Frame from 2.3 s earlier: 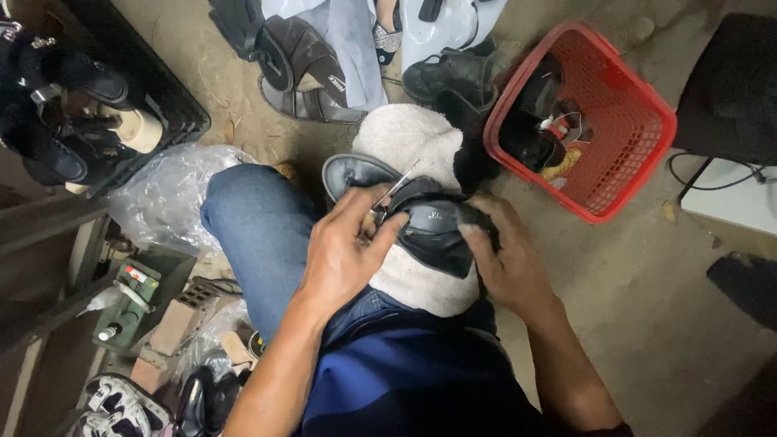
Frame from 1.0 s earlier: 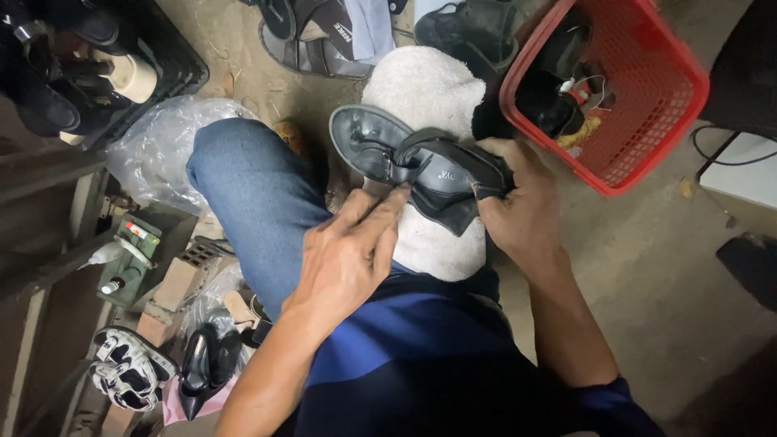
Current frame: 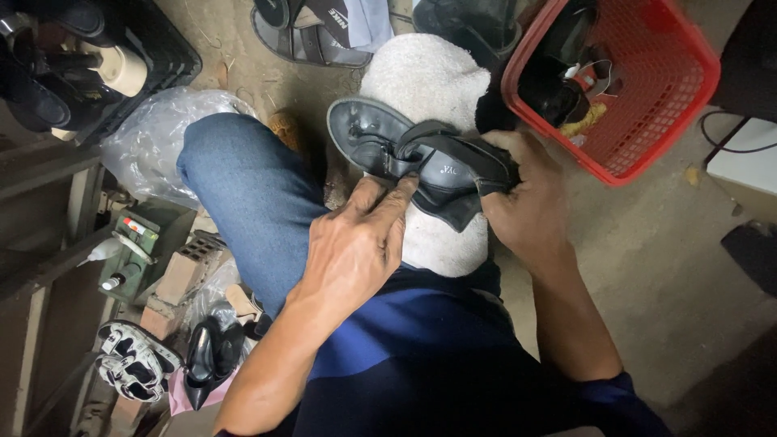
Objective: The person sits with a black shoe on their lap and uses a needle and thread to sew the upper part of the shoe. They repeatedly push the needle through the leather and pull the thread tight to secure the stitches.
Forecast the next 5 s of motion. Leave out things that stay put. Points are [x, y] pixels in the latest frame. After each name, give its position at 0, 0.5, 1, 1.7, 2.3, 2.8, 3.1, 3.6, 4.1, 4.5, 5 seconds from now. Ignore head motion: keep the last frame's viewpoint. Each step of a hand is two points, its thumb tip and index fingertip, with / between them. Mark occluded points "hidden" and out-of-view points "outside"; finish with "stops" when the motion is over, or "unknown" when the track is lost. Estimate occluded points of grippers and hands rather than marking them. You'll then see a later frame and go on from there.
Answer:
black leather sandal: [425, 161] [383, 179] [340, 199] [354, 190] [362, 182] [361, 179] [356, 184] [357, 199] [357, 199] [369, 225] [342, 203]
wooden-handled stitching awl: [403, 182] [327, 205] hidden hidden hidden hidden hidden [290, 224] stops
thin black thread: hidden hidden [444, 197] [444, 197] [444, 197] [444, 197] [444, 197] [501, 163] [564, 126] [421, 148] [391, 113]
left hand: [398, 208]/[421, 187] [339, 211]/[338, 231] [310, 236]/[322, 241] [317, 225]/[338, 228] [331, 211]/[348, 216] [338, 209]/[350, 222] [337, 201]/[347, 217] [284, 193]/[297, 188] [334, 225]/[352, 209] [378, 214]/[386, 196] [297, 118]/[311, 103]
right hand: [479, 166]/[475, 138] [415, 245]/[426, 150] [337, 251]/[355, 209] [369, 242]/[372, 195] [397, 222]/[391, 170] [406, 205]/[395, 172] [392, 217]/[386, 178] [412, 218]/[410, 163] [747, 168]/[693, 86] [457, 189]/[456, 124] [489, 242]/[484, 249]

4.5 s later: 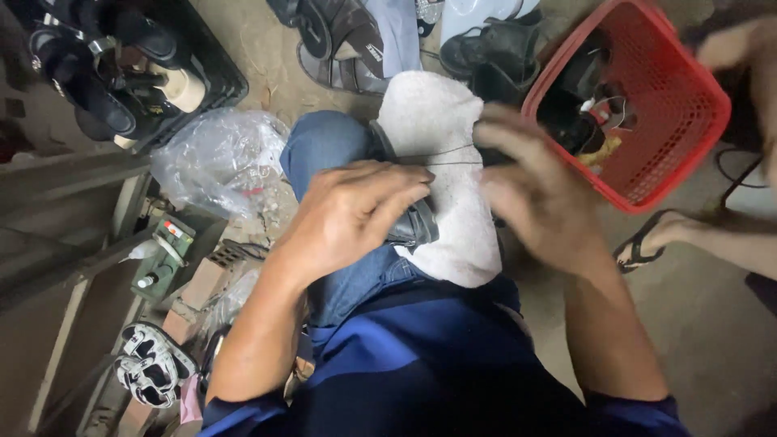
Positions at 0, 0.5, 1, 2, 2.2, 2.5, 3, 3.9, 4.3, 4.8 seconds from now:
black leather sandal: [407, 212] [386, 189] [386, 195] [394, 185] [390, 181] [377, 193] [356, 202] [384, 206] stops
wooden-handled stitching awl: [332, 214] [332, 214] [339, 213] [346, 208] [347, 208] [349, 207] [304, 218] [237, 231] hidden hidden
thin black thread: [449, 158] [425, 125] [420, 177] [425, 169] [422, 167] [410, 177] [402, 195] [339, 188] [374, 198] [356, 219]
left hand: [420, 195]/[426, 183] [356, 113]/[366, 104] [349, 219]/[344, 208] [366, 193]/[364, 202] [367, 184]/[362, 197] [358, 189]/[347, 209] [331, 210]/[304, 218] [252, 214]/[265, 235] [340, 213]/[332, 192] [316, 253]/[321, 246]
right hand: [485, 186]/[486, 128] [518, 216]/[514, 223] [425, 175]/[418, 170] [438, 177]/[420, 164] [438, 174]/[426, 176] [429, 176]/[417, 183] [414, 190]/[408, 197] [743, 201]/[731, 175] [553, 193]/[556, 167] [441, 193]/[435, 198]

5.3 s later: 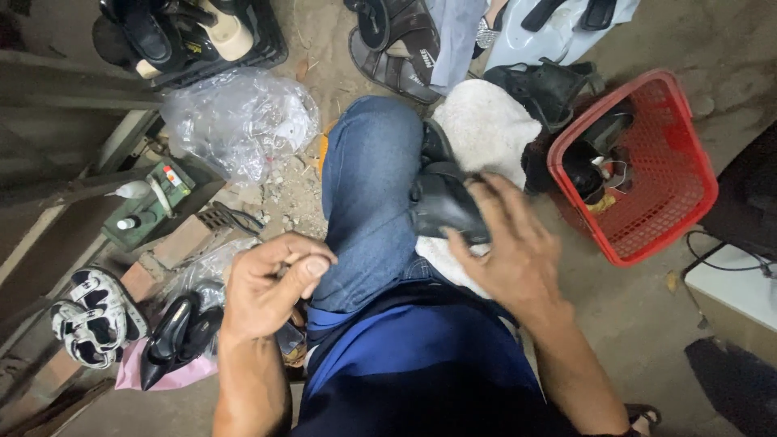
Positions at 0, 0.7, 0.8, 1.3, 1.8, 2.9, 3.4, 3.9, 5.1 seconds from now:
black leather sandal: [447, 194] [470, 183] [472, 185] [469, 192] [473, 186] [470, 195] [466, 202] [463, 202] [482, 184]
wooden-handled stitching awl: hidden [312, 292] [314, 288] hidden hidden [436, 235] hidden hidden [495, 216]
thin black thread: [370, 231] [402, 251] [403, 253] [364, 231] [366, 178] [500, 234] [390, 193] [384, 192] hidden
left hand: [323, 260]/[332, 262] [355, 300]/[361, 301] [357, 302]/[359, 303] [287, 262]/[294, 281] [210, 185]/[223, 202] [452, 231]/[459, 229] [451, 229]/[449, 246] [437, 233]/[447, 242] [502, 218]/[514, 219]
right hand: [450, 234]/[473, 186] [516, 208]/[517, 176] [516, 217]/[518, 175] [507, 213]/[520, 177] [508, 209]/[523, 198] [523, 237]/[519, 200] [553, 209]/[555, 223] [506, 199]/[497, 176] [533, 208]/[534, 183]

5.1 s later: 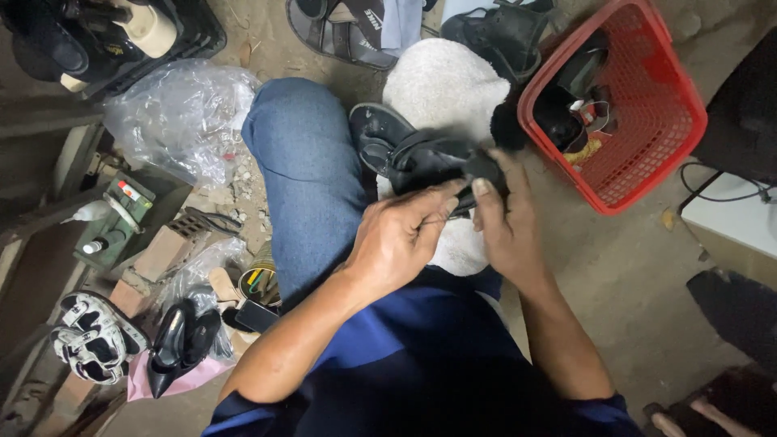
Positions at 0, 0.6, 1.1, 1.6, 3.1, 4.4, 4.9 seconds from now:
black leather sandal: [427, 161] [426, 161] [442, 152] [446, 163] [436, 160] [436, 173] [426, 166]
wooden-handled stitching awl: [439, 198] [525, 280] hidden hidden [388, 179] [379, 188] hidden
thin black thread: hidden hidden [443, 229] [389, 238] hidden hidden hidden
left hand: [446, 199]/[461, 198] [506, 247]/[505, 266] [359, 301]/[359, 295] [148, 401]/[154, 404] [376, 210]/[384, 180] [393, 199]/[410, 201] [379, 197]/[386, 209]
right hand: [485, 180]/[488, 150] [483, 176]/[493, 153] [517, 162]/[506, 146] [495, 175]/[510, 147] [474, 154]/[484, 153] [448, 203]/[477, 157] [444, 199]/[451, 169]

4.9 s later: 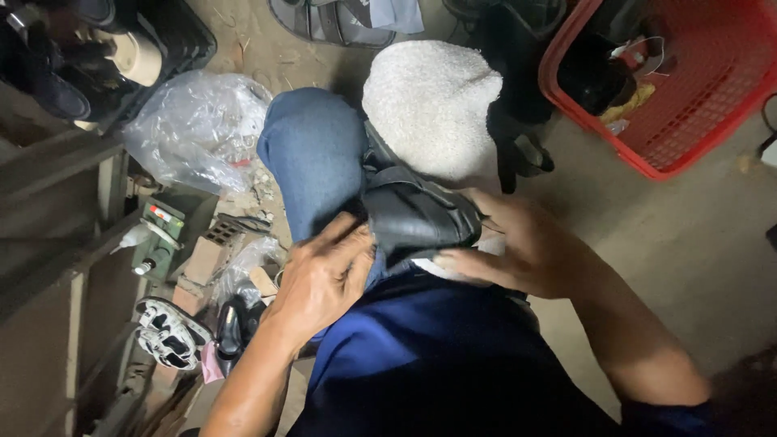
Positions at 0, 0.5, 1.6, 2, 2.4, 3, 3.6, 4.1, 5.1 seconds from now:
black leather sandal: [413, 204] [400, 196] [404, 185] [405, 181] [406, 177] [332, 211] [362, 220] [378, 224] [389, 221]
thin black thread: hidden [461, 155] [461, 155] [461, 155] [461, 155] hidden hidden [428, 218] [427, 231]
left hand: [367, 240]/[378, 248] [373, 224]/[396, 224] [381, 207]/[401, 205] [390, 211]/[401, 213] [394, 204]/[404, 219] [304, 218]/[313, 208] [335, 239]/[332, 244] [345, 249]/[335, 236] [381, 229]/[367, 244]
right hand: [431, 250]/[438, 210] [414, 240]/[436, 197] [447, 207]/[448, 180] [444, 204]/[448, 178] [437, 208]/[446, 175] [424, 248]/[428, 224] [398, 220]/[404, 222] [466, 237]/[455, 241] [443, 238]/[429, 215]

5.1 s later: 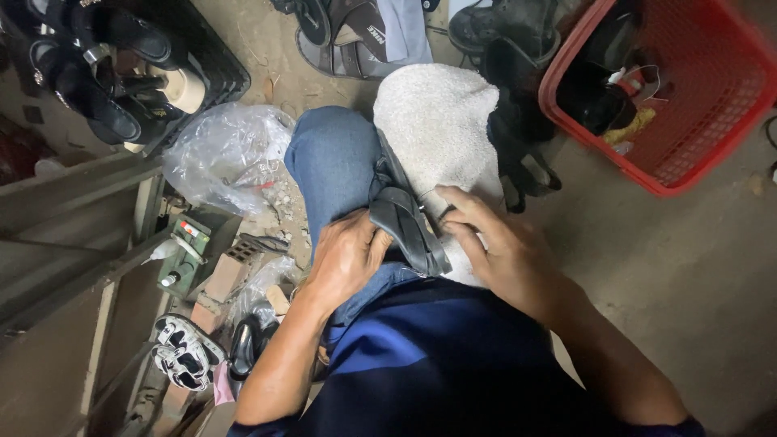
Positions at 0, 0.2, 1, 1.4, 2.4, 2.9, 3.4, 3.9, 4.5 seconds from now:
black leather sandal: [401, 216] [398, 216] [355, 211] [384, 215] [367, 211] [425, 198] [426, 202] stops
wooden-handled stitching awl: hidden hidden [282, 253] [309, 249] [341, 250] [355, 227] [403, 237] [410, 259] [392, 240]
thin black thread: [435, 216] [430, 218] [387, 191] [333, 236] hidden hidden hidden hidden hidden
left hand: [393, 222]/[380, 238] [392, 218]/[372, 239] [308, 245]/[297, 264] [331, 247]/[314, 261] [342, 250]/[340, 237] [354, 230]/[352, 220] [411, 224]/[415, 218] [422, 230]/[409, 234] [400, 212]/[402, 206]
right hand: [449, 223]/[436, 202] [443, 222]/[432, 190] [405, 202]/[387, 188] [441, 238]/[430, 245] [381, 249]/[386, 222] [468, 205]/[477, 186] [459, 209]/[470, 191] stops

